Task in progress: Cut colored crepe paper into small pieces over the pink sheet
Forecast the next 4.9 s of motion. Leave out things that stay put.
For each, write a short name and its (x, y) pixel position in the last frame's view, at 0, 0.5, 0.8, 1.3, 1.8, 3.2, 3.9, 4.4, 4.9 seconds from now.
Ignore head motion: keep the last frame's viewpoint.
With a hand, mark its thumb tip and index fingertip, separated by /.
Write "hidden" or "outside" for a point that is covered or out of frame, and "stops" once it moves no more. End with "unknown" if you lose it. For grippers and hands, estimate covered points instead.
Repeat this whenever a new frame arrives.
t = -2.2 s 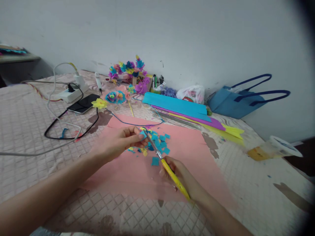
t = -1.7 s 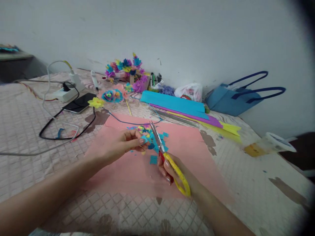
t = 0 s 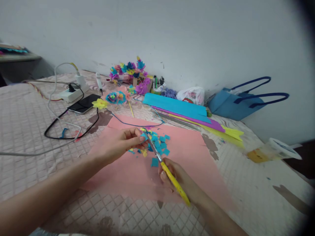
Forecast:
yellow and red scissors: (163, 165) (163, 165) (163, 165) (163, 165) (163, 165) (170, 157) (171, 153) (166, 155) (172, 153)
small blue crepe paper piece: (145, 136) (144, 136) (144, 136) (144, 136) (144, 136) (158, 174) (156, 166) (155, 168) (156, 164)
left hand: (145, 137)/(141, 141) (146, 137)/(142, 141) (146, 136)/(142, 141) (146, 137)/(142, 141) (144, 136)/(141, 140) (152, 169)/(159, 175) (158, 166)/(152, 167) (157, 170)/(152, 163) (152, 168)/(155, 164)
right hand: (154, 175)/(164, 174) (154, 175)/(165, 174) (156, 173)/(163, 174) (155, 173)/(164, 173) (159, 166)/(166, 173) (161, 173)/(162, 166) (158, 166)/(164, 162) (154, 170)/(162, 163) (160, 162)/(165, 160)

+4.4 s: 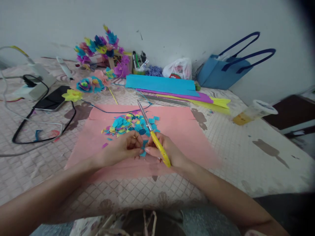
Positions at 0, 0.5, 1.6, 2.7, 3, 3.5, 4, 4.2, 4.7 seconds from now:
yellow and red scissors: (154, 135) (160, 132) stops
small blue crepe paper piece: (144, 150) (145, 146) (145, 144) stops
left hand: (145, 151)/(141, 146) (142, 150)/(144, 146) (146, 147)/(143, 145) (147, 145)/(145, 139) (147, 146)/(144, 141) (147, 145)/(142, 146) (147, 144)/(141, 147) (147, 144)/(141, 148) (147, 146)/(142, 150)
right hand: (143, 152)/(151, 144) (148, 144)/(154, 140) (146, 147)/(152, 141) (144, 145)/(152, 139) stops

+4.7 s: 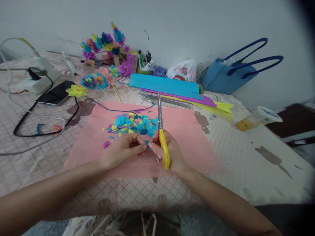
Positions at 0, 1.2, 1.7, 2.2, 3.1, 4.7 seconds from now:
yellow and red scissors: (161, 133) (161, 132) (158, 133) (158, 134) (151, 144) (149, 145)
small blue crepe paper piece: (147, 144) (146, 145) (147, 143) (147, 142) (128, 117) (127, 115)
left hand: (149, 147)/(144, 150) (151, 152)/(148, 154) (146, 142)/(144, 147) (148, 143)/(145, 146) (128, 117)/(125, 122) (127, 114)/(127, 121)
right hand: (148, 144)/(154, 140) (148, 144)/(154, 140) (146, 146)/(153, 140) (146, 147)/(153, 141) (143, 153)/(151, 153) (142, 149)/(149, 154)

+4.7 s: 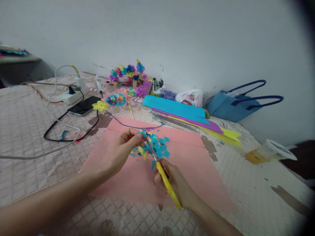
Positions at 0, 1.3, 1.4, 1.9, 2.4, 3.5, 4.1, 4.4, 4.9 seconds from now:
yellow and red scissors: (159, 165) (159, 164) (159, 164) (173, 153) (172, 153) (170, 153) (174, 151) (169, 153) (170, 152)
small blue crepe paper piece: (144, 134) (143, 134) (143, 133) (156, 164) (158, 167) (158, 164) (159, 164) (158, 163) (158, 167)
left hand: (145, 133)/(143, 139) (144, 133)/(142, 139) (144, 133)/(142, 139) (159, 164)/(154, 167) (161, 168)/(157, 171) (161, 168)/(155, 164) (159, 163)/(155, 158) (157, 163)/(154, 159) (153, 163)/(158, 167)

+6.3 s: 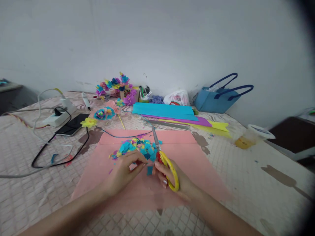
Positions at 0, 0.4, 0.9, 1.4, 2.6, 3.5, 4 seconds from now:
yellow and red scissors: (161, 156) (162, 154) (163, 154) (161, 153) (160, 156) (164, 154) (165, 147)
small blue crepe paper piece: (150, 164) (151, 163) (151, 169) (152, 168) (152, 171) hidden hidden
left hand: (144, 163)/(147, 165) (146, 167)/(150, 170) (148, 168)/(149, 165) (149, 169)/(150, 173) (152, 172)/(150, 170) (152, 170)/(147, 169) (151, 169)/(147, 169)
right hand: (154, 162)/(155, 166) (155, 163)/(156, 165) (154, 169)/(157, 164) (153, 169)/(156, 164) (151, 171)/(155, 165) (163, 157)/(165, 152) (166, 154)/(168, 154)

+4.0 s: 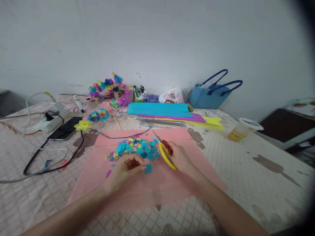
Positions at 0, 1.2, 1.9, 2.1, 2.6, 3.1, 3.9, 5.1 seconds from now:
yellow and red scissors: (161, 145) (145, 114) (156, 113) (164, 119) (161, 140) (162, 141) (159, 145) (159, 145)
small blue crepe paper piece: hidden hidden hidden hidden (153, 151) (153, 155) (152, 156) (153, 158)
left hand: (148, 167)/(144, 168) (144, 166)/(142, 169) (143, 163)/(142, 165) (145, 155)/(143, 157) (150, 156)/(152, 158) (150, 158)/(150, 149) (154, 159)/(150, 156) (155, 159)/(150, 161)
right hand: (162, 151)/(164, 151) (145, 118)/(146, 116) (154, 117)/(157, 115) (157, 123)/(161, 125) (155, 151)/(157, 151) (155, 155)/(159, 150) (153, 160)/(157, 152) (154, 159)/(157, 153)

